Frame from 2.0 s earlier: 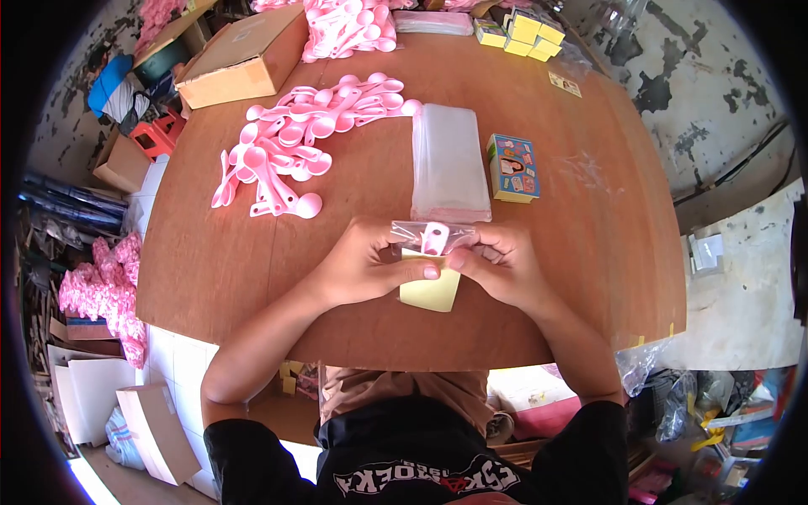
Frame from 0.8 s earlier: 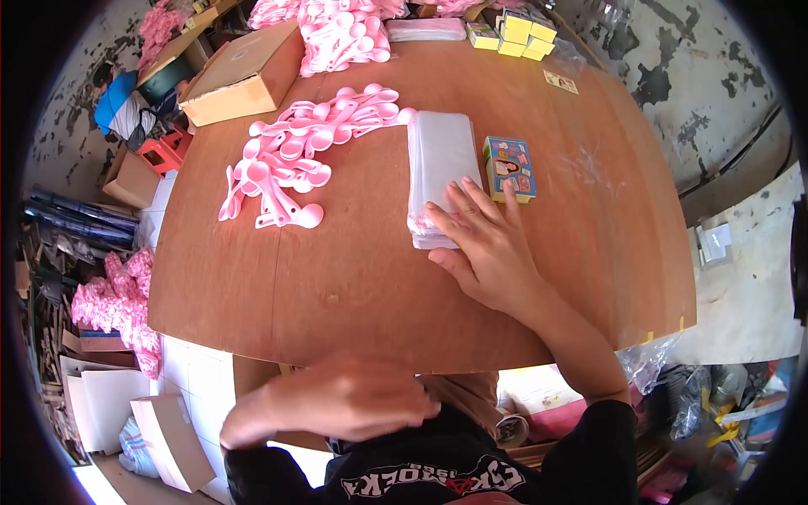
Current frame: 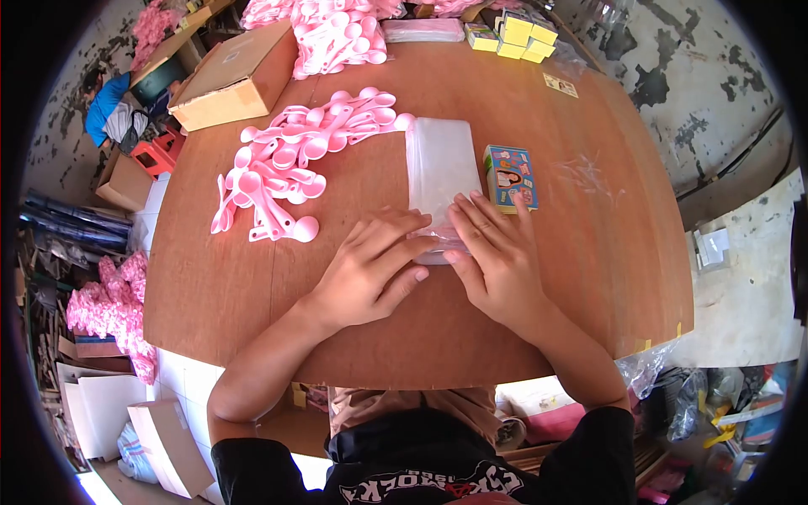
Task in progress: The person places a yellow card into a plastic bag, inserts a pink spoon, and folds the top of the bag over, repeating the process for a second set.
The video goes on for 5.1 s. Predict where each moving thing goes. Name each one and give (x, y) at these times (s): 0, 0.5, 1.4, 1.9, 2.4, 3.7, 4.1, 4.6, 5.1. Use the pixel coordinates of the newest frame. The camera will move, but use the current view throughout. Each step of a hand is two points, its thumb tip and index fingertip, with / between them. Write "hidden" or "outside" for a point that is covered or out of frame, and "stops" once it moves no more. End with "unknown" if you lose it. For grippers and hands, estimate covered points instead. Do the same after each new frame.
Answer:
clear plastic bag: (436, 236) (435, 252) (370, 202) (387, 250) (414, 300) (406, 304) (408, 300) (399, 303) (407, 310)
yellow-backed card: (511, 175) (511, 175) (510, 176) (529, 167) (445, 241) (419, 283) (423, 266) (391, 306) (384, 331)
left hand: (420, 267)/(427, 240) (414, 263)/(425, 226) (366, 223)/(362, 211) (373, 223)/(388, 219) (413, 280)/(419, 273) (412, 286)/(417, 223) (410, 290)/(415, 271) (417, 290)/(425, 261) (421, 309)/(432, 271)
right hand: (448, 248)/(458, 210) (460, 253)/(443, 230) (527, 202)/(527, 182) (571, 179)/(560, 174) (490, 225)/(484, 223) (450, 263)/(447, 264) (464, 247)/(461, 241) (437, 303)/(423, 276) (438, 331)/(425, 316)

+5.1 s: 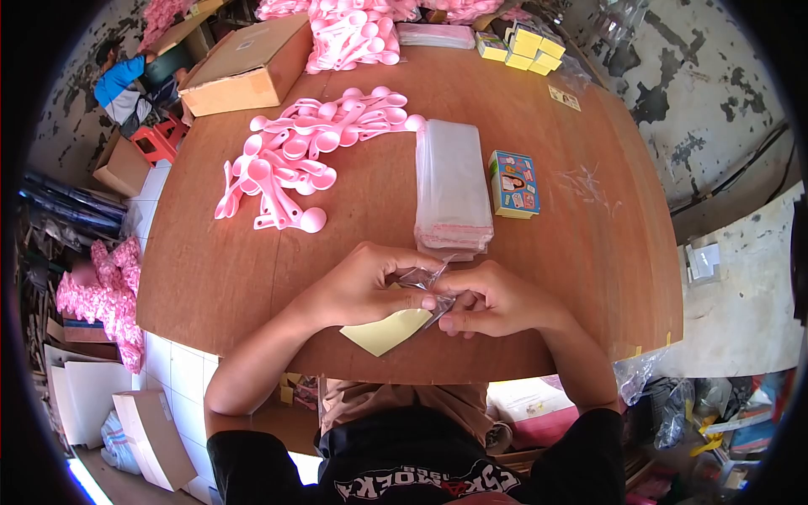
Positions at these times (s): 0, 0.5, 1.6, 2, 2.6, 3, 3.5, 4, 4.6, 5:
clear plastic bag: (414, 303) (441, 290) (448, 301) (435, 300) (413, 286) (426, 289) (425, 294) (419, 296) (419, 296) (426, 297)
yellow-backed card: (389, 323) (400, 328) (407, 336) (402, 331) (398, 301) (400, 313) (405, 311) (395, 317) (395, 322) (404, 317)
pink plastic spoon: hidden hidden (366, 168) (366, 168) (537, 187) (512, 211) (481, 245) (483, 251) (461, 265) (452, 274)
left hand: (428, 302)/(440, 266) (428, 305)/(440, 268) (432, 322)/(450, 287) (432, 314)/(448, 278) (418, 275)/(423, 247) (423, 297)/(431, 267) (428, 297)/(437, 260) (435, 291)/(439, 260) (438, 291)/(440, 267) (433, 263)/(435, 264)
right hand: (444, 324)/(431, 310) (491, 200)/(488, 198) (394, 142)/(384, 136) (383, 144)/(372, 141) (573, 164)/(561, 160) (556, 193)/(547, 196) (519, 212)/(518, 220) (521, 219)/(523, 231) (496, 237)/(498, 247) (478, 250)/(484, 254)

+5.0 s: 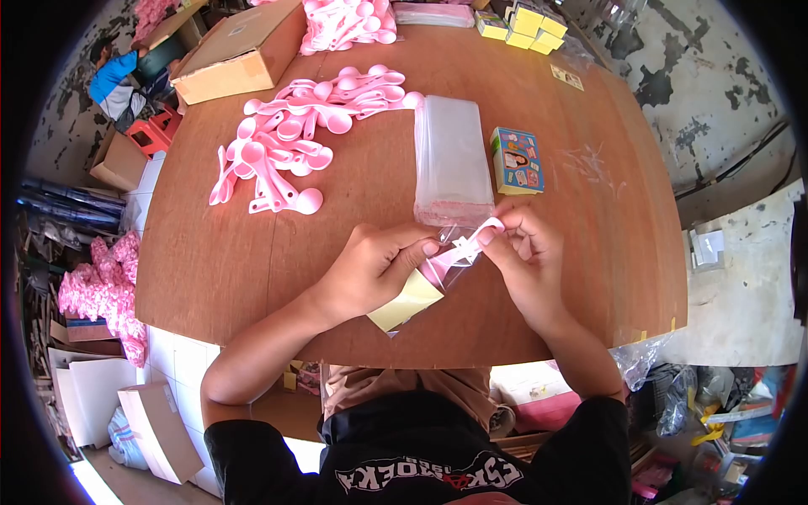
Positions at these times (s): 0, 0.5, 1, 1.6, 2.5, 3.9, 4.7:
clear plastic bag: (427, 278) (526, 182) (517, 177) (415, 293) (423, 299) (428, 269) (428, 274)
yellow-backed card: (404, 299) (493, 192) (482, 191) (394, 321) (387, 326) (425, 291) (421, 291)
pink plastic spoon: (454, 254) (554, 172) (522, 186) (422, 287) (421, 298) (439, 253) (437, 254)
left hand: (433, 242)/(436, 243) (402, 214)/(411, 198) (401, 217)/(415, 215) (430, 249)/(446, 232) (430, 267)/(456, 240) (417, 223)/(424, 215) (393, 240)/(417, 242)
right hand: (481, 229)/(487, 233) (614, 138)/(581, 129) (637, 147)/(570, 156) (444, 231)/(446, 218) (477, 233)/(483, 227) (459, 228)/(451, 218) (472, 243)/(452, 242)

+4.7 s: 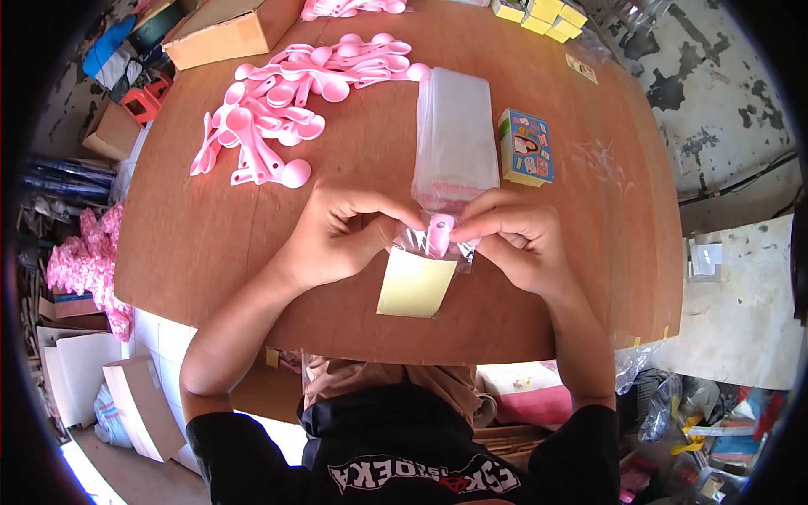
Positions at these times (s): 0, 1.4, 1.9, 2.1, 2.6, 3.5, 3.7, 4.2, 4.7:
clear plastic bag: (424, 265) (339, 415) hidden hidden hidden hidden hidden hidden hidden
pink plastic spoon: (437, 244) (339, 415) hidden hidden hidden hidden hidden hidden hidden
clear plastic bag: hidden hidden hidden hidden (448, 222) (381, 146) (402, 193) (410, 223) (402, 242)
yellow-backed card: (529, 144) (529, 144) (529, 144) (529, 144) (529, 144) (530, 145) (556, 144) (492, 179) (456, 210)
left hand: (387, 223)/(414, 228) (321, 445)/(335, 440) (335, 415)/(339, 384) (387, 386)/(395, 368) (414, 211)/(454, 180) (364, 151)/(374, 145) (383, 173)/(388, 179) (402, 209)/(405, 205) (402, 219)/(403, 219)
right hand: (476, 233)/(455, 232) (488, 201)/(490, 196) (461, 216)/(470, 178) (466, 214)/(476, 173) (470, 242)/(452, 220) (550, 164)/(553, 157) (600, 162)/(594, 153) (550, 180)/(541, 170) (505, 189)/(499, 188)

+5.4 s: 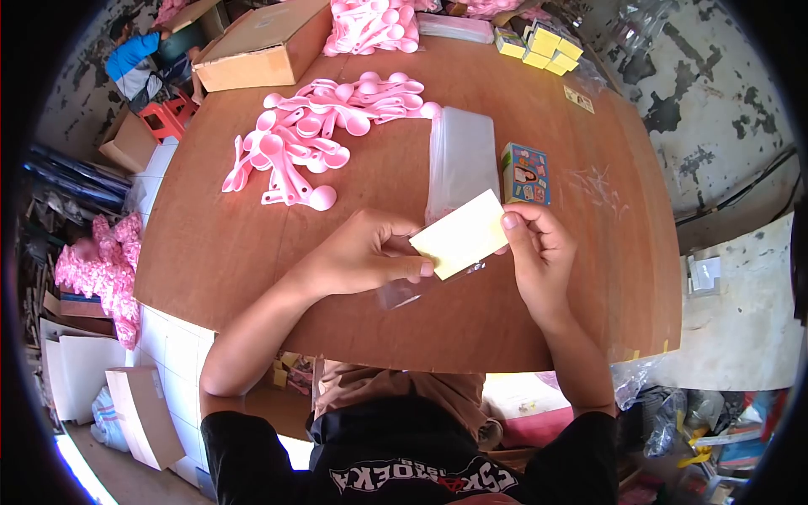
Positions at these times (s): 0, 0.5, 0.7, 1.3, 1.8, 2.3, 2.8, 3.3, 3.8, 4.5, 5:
clear plastic bag: (414, 278) (442, 264) (443, 258) (449, 270) (442, 273) (420, 281) (410, 294) (408, 276) (421, 273) (422, 269) (541, 114)
yellow-backed card: (461, 235) (442, 261) (438, 259) (436, 274) (414, 289) (378, 309) (375, 319) (380, 305) (389, 301) (395, 298) (531, 134)
pink plastic spoon: hidden hidden hidden hidden hidden hidden hidden (522, 133) (487, 236) (447, 253) (547, 105)
left hand: (431, 265)/(434, 253) (461, 258)/(462, 241) (467, 243)/(467, 222) (489, 234)/(489, 229) (493, 231)/(493, 225) (417, 305)/(435, 263) (411, 317)/(435, 279) (418, 291)/(433, 253) (423, 293)/(441, 245) (433, 247)/(441, 248) (394, 216)/(418, 191)
right hand: (507, 216)/(499, 209) (481, 242)/(474, 234) (482, 244)/(472, 233) (464, 258)/(460, 249) (464, 265)/(458, 255) (492, 200)/(489, 196) (377, 110)/(374, 98) (567, 156)/(552, 146) (525, 213)/(517, 217) (478, 225)/(486, 218) (595, 90)/(597, 78)

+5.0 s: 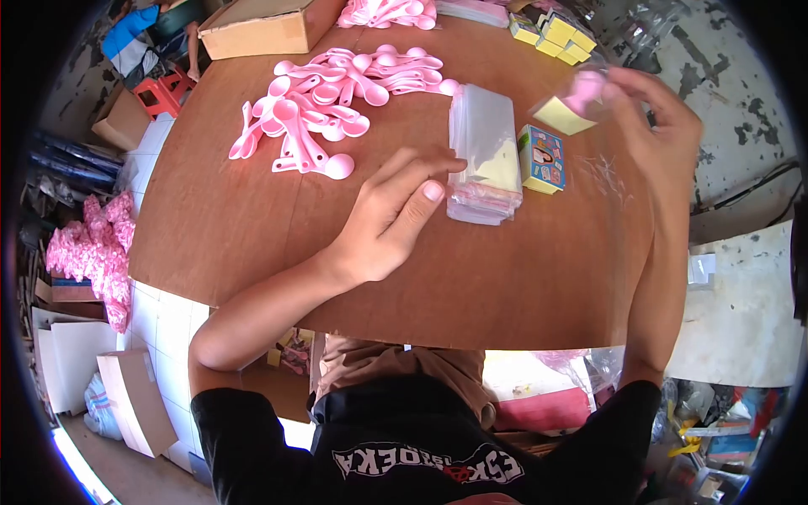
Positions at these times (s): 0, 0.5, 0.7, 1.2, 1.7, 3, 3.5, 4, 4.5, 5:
clear plastic bag: (577, 98) (477, 251) (468, 257) (461, 290) (477, 286) (473, 244) (474, 239) (479, 246) (478, 251) (472, 250)
yellow-backed card: (564, 116) (464, 296) (456, 294) (454, 320) (457, 325) (462, 273) (465, 269) (476, 260) stops
pink plastic spoon: (583, 91) (463, 243) (454, 254) (457, 279) (457, 283) (454, 233) (457, 231) (461, 222) stops
left hand: (438, 182)/(455, 161) (435, 184)/(471, 174) (457, 212)/(472, 189) (458, 256)/(480, 227) (453, 258)/(486, 232) (447, 213)/(464, 178) (457, 212)/(466, 184) (454, 212)/(465, 203) (439, 216)/(461, 218) (457, 221)/(457, 213)
right hand: (630, 84)/(631, 73) (534, 186)/(511, 173) (503, 195)/(492, 187) (485, 230)/(490, 224) (525, 220)/(528, 214) (643, 158)/(643, 147) (499, 220)/(492, 212) (511, 224)/(502, 217) (513, 230)/(502, 227) (498, 234)/(499, 223)

